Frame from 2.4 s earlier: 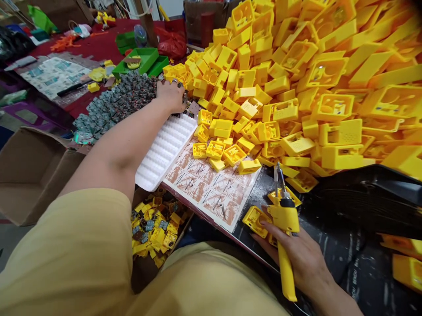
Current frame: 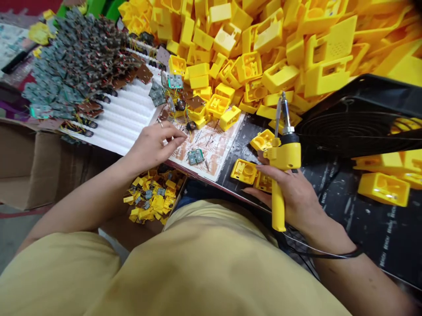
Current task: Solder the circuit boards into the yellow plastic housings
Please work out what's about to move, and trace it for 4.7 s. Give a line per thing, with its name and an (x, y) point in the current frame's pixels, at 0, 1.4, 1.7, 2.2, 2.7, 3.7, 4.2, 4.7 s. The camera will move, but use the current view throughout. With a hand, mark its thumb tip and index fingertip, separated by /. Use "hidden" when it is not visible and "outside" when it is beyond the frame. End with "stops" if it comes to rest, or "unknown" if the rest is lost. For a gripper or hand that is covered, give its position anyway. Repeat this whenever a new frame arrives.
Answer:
yellow soldering gun: (284, 158) hidden (292, 198) (282, 194) (287, 198) (298, 201) (326, 194) (332, 170)
wired circuit board assembly: (196, 157) hidden hidden hidden hidden hidden hidden (212, 159)
left hand: (186, 141)/(189, 139) (226, 155)/(226, 157) (227, 156)/(226, 157) (227, 155)/(226, 156) (227, 156)/(220, 155) (229, 154)/(225, 155) (235, 153)/(226, 156) (218, 145)/(217, 139)

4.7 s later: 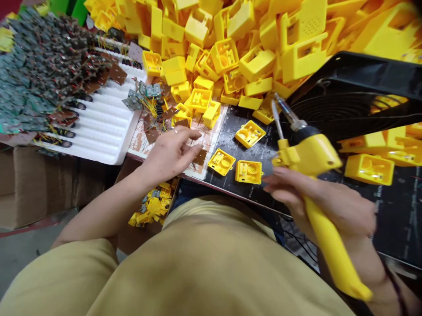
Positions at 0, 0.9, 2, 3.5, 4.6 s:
yellow soldering gun: (311, 160) hidden (270, 195) (288, 148) (266, 154)
small yellow plastic housing: (222, 162) (222, 162) (222, 162) (222, 162) (212, 157)
small yellow plastic housing: (249, 172) (249, 172) (249, 172) (248, 174) (230, 173)
left hand: (200, 144)/(200, 138) (207, 160)/(205, 161) (210, 161)/(207, 163) (185, 130)/(176, 130) (182, 153)/(185, 153)

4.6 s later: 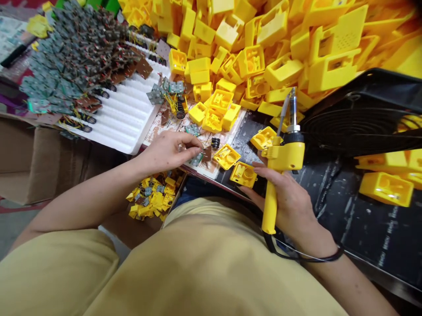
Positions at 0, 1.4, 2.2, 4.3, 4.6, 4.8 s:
yellow soldering gun: (284, 159) (303, 205) (317, 199) hidden hidden (289, 210)
left hand: (198, 150)/(200, 150) (230, 160)/(225, 163) (233, 159)/(226, 161) (230, 163)/(222, 167) stops
right hand: (245, 188)/(253, 170) (310, 224)/(320, 220) (319, 221)/(318, 220) unknown

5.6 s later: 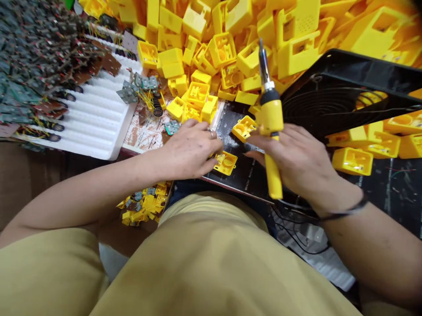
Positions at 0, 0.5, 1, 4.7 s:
yellow soldering gun: (271, 121) (286, 143) hidden (278, 190)
small yellow plastic housing: (225, 162) (225, 160) (224, 121) (224, 121)
small yellow plastic housing: (245, 129) (254, 170) hidden (223, 164)
left hand: (212, 156)/(209, 155) (224, 188)/(231, 181) (175, 136)/(176, 135) (215, 154)/(209, 157)
right hand: (252, 150)/(243, 143) (256, 182)/(258, 164) unknown

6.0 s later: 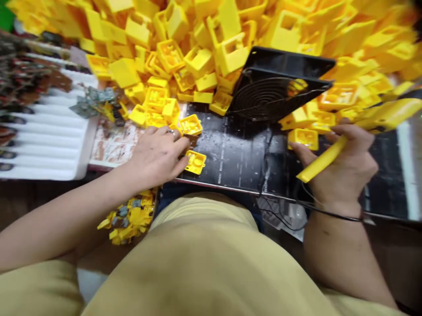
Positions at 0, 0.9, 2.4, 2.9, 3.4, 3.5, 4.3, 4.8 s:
yellow soldering gun: (369, 121) (248, 145) hidden (256, 184) (242, 185) (239, 187) (241, 185) (243, 181)
small yellow plastic housing: (194, 162) (193, 143) stops
small yellow plastic housing: (303, 139) (221, 163) (193, 167) stops
left hand: (185, 154)/(178, 151) (167, 179)/(161, 167) (178, 157)/(177, 161) (181, 159)/(180, 163) (179, 158)/(178, 161) (182, 156)/(179, 160) (186, 156)/(181, 159) (181, 157)/(176, 160)
right hand: (294, 145)/(324, 126) (225, 176)/(225, 163) unknown

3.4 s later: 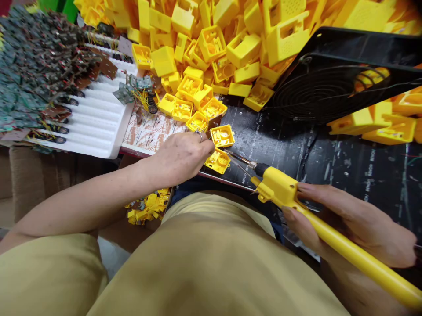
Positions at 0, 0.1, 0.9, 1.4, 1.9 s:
yellow soldering gun: (278, 189) (276, 190) (281, 188) (282, 184) (273, 196)
right hand: (284, 206)/(292, 185) (282, 209)/(290, 189) (290, 202)/(287, 207) (290, 200)/(291, 187) (283, 208)/(280, 196)

